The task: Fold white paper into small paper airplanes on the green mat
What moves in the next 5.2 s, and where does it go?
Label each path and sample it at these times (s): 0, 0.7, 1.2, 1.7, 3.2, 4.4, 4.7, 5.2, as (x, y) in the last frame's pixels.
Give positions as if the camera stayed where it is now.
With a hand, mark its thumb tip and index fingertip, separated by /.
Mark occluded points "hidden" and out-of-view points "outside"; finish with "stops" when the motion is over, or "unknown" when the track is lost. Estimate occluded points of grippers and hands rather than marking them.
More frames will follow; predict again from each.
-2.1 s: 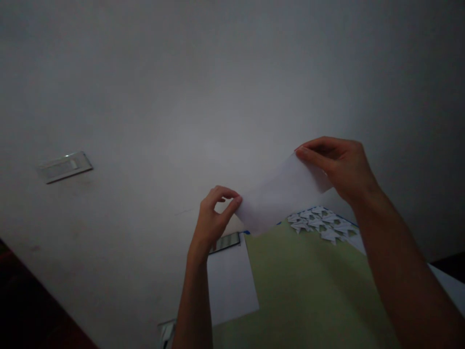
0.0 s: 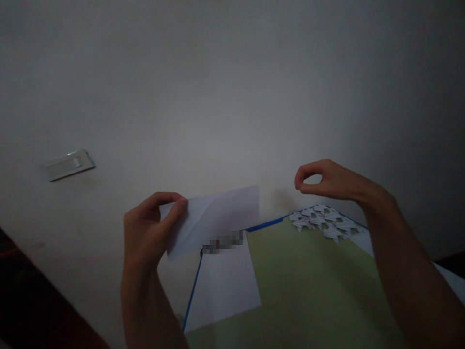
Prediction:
folded white paper sheet: (212, 217) (259, 192) (267, 197) (263, 204) (271, 188) (254, 187) (254, 191) (252, 193)
left hand: (188, 201)/(186, 202) (239, 196)/(237, 196) (242, 192)/(236, 188) (223, 179)/(221, 180) (266, 198)/(266, 201) (243, 191)/(239, 194) (243, 190)/(239, 192) (246, 187)/(241, 191)
right hand: (297, 187)/(298, 191) (268, 186)/(268, 186) (271, 193)/(265, 182) (269, 195)/(263, 190) (270, 166)/(262, 164) (265, 172)/(281, 127) (264, 175)/(280, 130) (262, 182)/(261, 156)

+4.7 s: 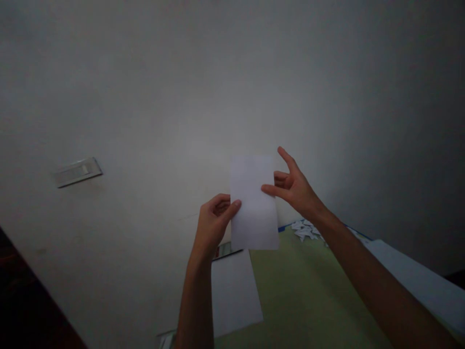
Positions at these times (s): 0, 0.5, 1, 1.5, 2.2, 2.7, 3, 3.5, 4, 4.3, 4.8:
folded white paper sheet: (254, 203) (252, 204) (254, 214) (244, 208) (247, 198) (243, 195) (243, 195) (247, 188) (251, 195) (253, 194) (255, 194)
left hand: (244, 202)/(240, 203) (247, 199)/(242, 202) (239, 201)/(240, 191) (242, 205)/(243, 194) (240, 194)/(241, 187) (227, 189)/(223, 180) (228, 190)/(227, 182) (233, 192)/(224, 182) (242, 193)/(232, 181) (235, 187)/(234, 182) (237, 186)/(244, 184)
right hand: (263, 188)/(278, 148) (261, 195)/(260, 171) (269, 194)/(259, 200) (261, 203)/(253, 198) (259, 198)/(248, 183) (259, 191)/(263, 184) (261, 193)/(263, 188) (265, 189)/(271, 179) (259, 190)/(250, 174) (262, 182)/(256, 172) (263, 180)/(255, 175)

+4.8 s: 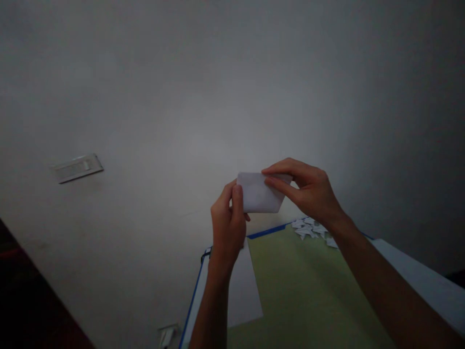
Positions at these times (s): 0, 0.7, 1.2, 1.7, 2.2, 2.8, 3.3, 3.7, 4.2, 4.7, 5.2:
folded white paper sheet: (260, 193) (265, 197) (266, 198) (272, 187) (268, 188) (256, 185) (257, 188) (254, 189) (250, 197) stops
left hand: (242, 185)/(249, 183) (251, 190)/(256, 187) (253, 191)/(257, 189) (261, 198)/(253, 197) (252, 195)/(242, 192) (239, 186)/(221, 175) (236, 188)/(232, 179) (223, 183)/(230, 183) (215, 188)/(220, 191) (216, 183)/(222, 187) (231, 188)/(225, 185)
right hand: (269, 180)/(261, 174) (266, 182)/(253, 177) (265, 182)/(257, 179) (282, 167)/(284, 164) (282, 167)/(284, 166) (272, 169)/(276, 162) (275, 169)/(276, 165) (273, 167)/(275, 165) (268, 173)/(266, 173) (269, 176)/(267, 174) (274, 179)/(264, 167)

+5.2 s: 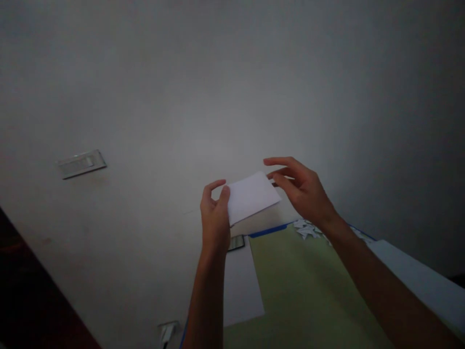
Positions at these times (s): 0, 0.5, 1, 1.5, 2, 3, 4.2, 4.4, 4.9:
folded white paper sheet: (251, 197) (252, 187) (254, 184) (255, 185) (256, 186) (258, 192) (255, 200) (255, 202) (259, 199)
left hand: (231, 185)/(225, 182) (219, 183)/(231, 182) (232, 187)/(234, 185) (232, 187)/(233, 188) (235, 188)/(235, 189) (238, 191)/(247, 190) (219, 190)/(228, 200) (218, 189)/(227, 198) (222, 185)/(230, 197)
right hand: (274, 177)/(264, 164) (267, 182)/(264, 182) (270, 179)/(265, 170) (273, 176)/(272, 170) (276, 174)/(274, 173) (277, 175)/(277, 174) (268, 173)/(269, 175) (266, 173)/(267, 175) (269, 169)/(268, 172)

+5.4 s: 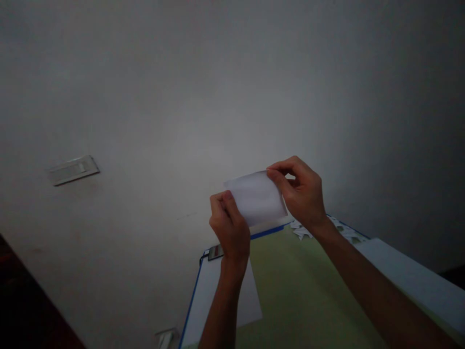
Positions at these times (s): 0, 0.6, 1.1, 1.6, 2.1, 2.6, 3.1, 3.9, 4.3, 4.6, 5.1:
folded white paper sheet: (257, 199) (257, 199) (263, 222) (260, 215) (265, 218) (264, 226) (253, 224) (257, 214) (257, 218) (261, 212) (275, 196)
left hand: (225, 193)/(232, 202) (227, 189)/(232, 199) (250, 200)/(250, 208) (247, 202)/(247, 205) (255, 207)/(257, 210) (253, 212)/(256, 216) (239, 209)/(240, 212) (248, 205)/(250, 206) (248, 207)/(249, 210) (243, 208)/(243, 212) (222, 206)/(223, 206)
right hand: (270, 171)/(269, 173) (270, 174)/(269, 175) (257, 200)/(253, 197) (266, 196)/(261, 191) (260, 205)/(261, 207) (270, 208)/(269, 210) (277, 204)/(276, 206) (259, 202)/(260, 203) (257, 204)/(257, 206) (265, 199)/(263, 201) (285, 184)/(283, 187)

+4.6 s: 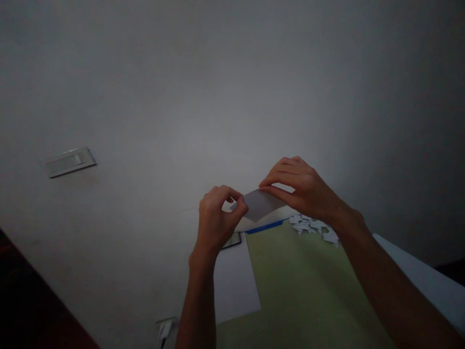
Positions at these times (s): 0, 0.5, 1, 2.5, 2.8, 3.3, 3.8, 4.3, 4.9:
folded white paper sheet: (259, 204) (276, 187) (262, 210) (262, 205) (261, 210) (255, 217) (258, 214) (264, 251) (261, 254)
left hand: (240, 200)/(241, 204) (218, 197)/(219, 198) (248, 198)/(253, 198) (246, 201)/(244, 202) (251, 201)/(253, 203) (248, 203)/(249, 208) (241, 202)/(240, 206) (255, 242)/(254, 247) (254, 247)/(252, 249)
right hand: (264, 190)/(262, 192) (286, 174)/(285, 177) (262, 192)/(263, 194) (273, 186)/(271, 188) (263, 195)/(257, 193) (266, 200)/(266, 202) (266, 190)/(267, 194) (271, 232)/(272, 237) (262, 245)/(265, 246)

